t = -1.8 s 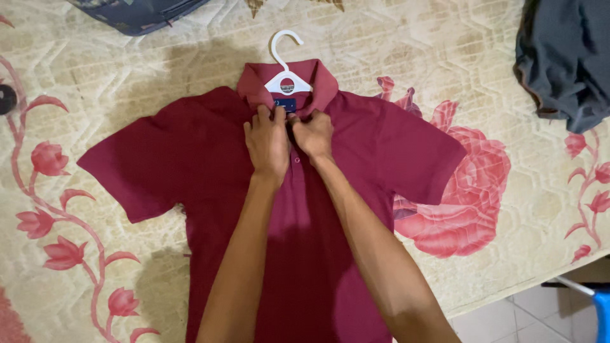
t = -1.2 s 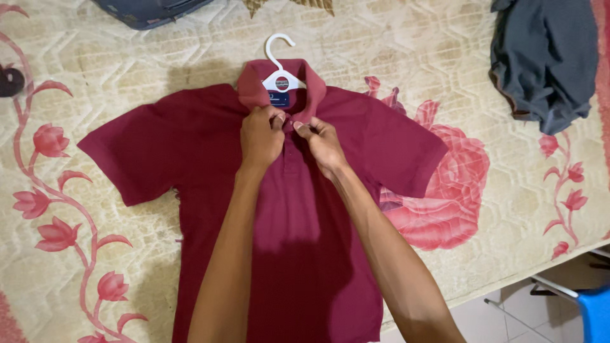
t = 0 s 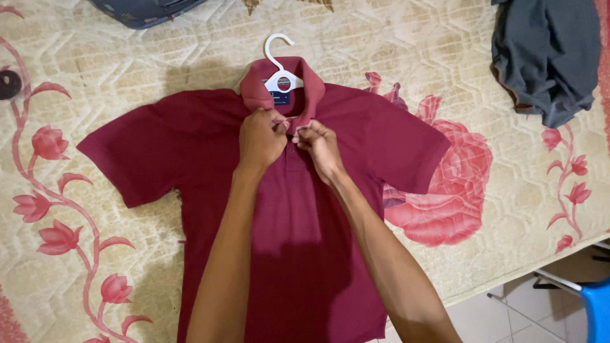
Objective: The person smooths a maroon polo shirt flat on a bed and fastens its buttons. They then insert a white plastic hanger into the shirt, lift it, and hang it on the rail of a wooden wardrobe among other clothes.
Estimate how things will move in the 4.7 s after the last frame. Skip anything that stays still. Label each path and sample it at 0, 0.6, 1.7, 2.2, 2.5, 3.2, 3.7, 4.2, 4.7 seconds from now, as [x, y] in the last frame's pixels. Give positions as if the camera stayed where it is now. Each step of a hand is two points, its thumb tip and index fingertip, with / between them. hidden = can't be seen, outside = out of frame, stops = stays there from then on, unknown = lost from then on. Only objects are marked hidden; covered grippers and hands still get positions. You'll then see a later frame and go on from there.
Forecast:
maroon polo shirt: [286, 205] [285, 205] [288, 206] [287, 206] [288, 205] [295, 212] [324, 186] [549, 185] [493, 236]
white plastic hanger: [283, 77] [283, 77] [283, 77] [283, 77] [283, 77] [297, 77] outside hidden hidden
left hand: [286, 124]/[283, 120] [284, 122]/[285, 113] [286, 114]/[284, 111] [285, 114]/[268, 117] [250, 118]/[238, 84] [236, 109]/[223, 99] [195, 73]/[158, 58] unknown
right hand: [300, 126]/[292, 126] [290, 126]/[286, 125] [296, 111]/[293, 115] [303, 114]/[304, 119] [333, 112]/[336, 85] [353, 97]/[369, 76] [517, 58]/[566, 45] outside outside

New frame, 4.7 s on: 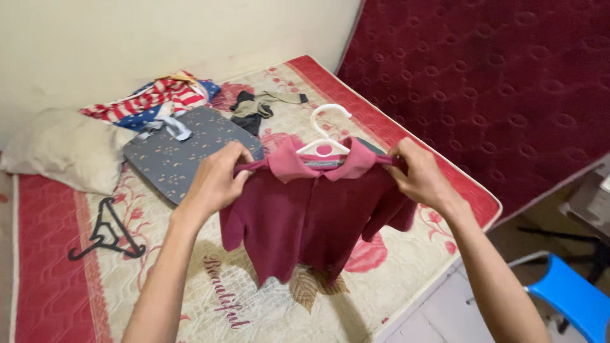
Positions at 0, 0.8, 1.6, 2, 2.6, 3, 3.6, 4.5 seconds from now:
maroon polo shirt: [310, 214] [371, 232] [505, 284] [589, 333] outside outside outside outside
white plastic hanger: [324, 145] [398, 173] [563, 247] outside outside outside outside outside
left hand: [246, 173]/[245, 160] [328, 183]/[319, 177] [476, 218]/[472, 209] [569, 256]/[566, 247] outside outside outside outside
right hand: [392, 168]/[394, 158] [458, 212]/[463, 202] outside outside outside outside outside outside

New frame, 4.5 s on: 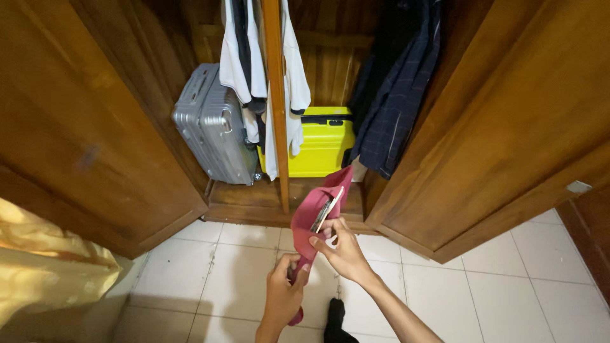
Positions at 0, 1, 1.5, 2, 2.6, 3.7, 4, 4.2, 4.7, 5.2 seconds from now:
maroon polo shirt: [313, 221] [351, 182] [367, 149] [355, 107] [354, 81] [371, 58] [373, 52] [374, 56] [375, 49] [375, 55]
white plastic hanger: [331, 205] [363, 146] [369, 112] [368, 69] [363, 33] outside outside stops
left hand: [305, 266]/[302, 261] [315, 165]/[309, 161] [337, 152]/[335, 142] [355, 134]/[356, 124] [375, 91]/[376, 78] [393, 36]/[392, 17] [387, 40]/[393, 28] [384, 50]/[389, 39] [380, 72]/[383, 72] [372, 108]/[375, 109]
right hand: [310, 240]/[319, 229] [400, 178]/[398, 186] [398, 153]/[396, 157] [383, 115]/[384, 118] [378, 86]/[372, 82] [387, 33]/[393, 19] [388, 45]/[393, 30] [387, 48]/[394, 30] [386, 60]/[393, 48] [381, 90]/[395, 76]

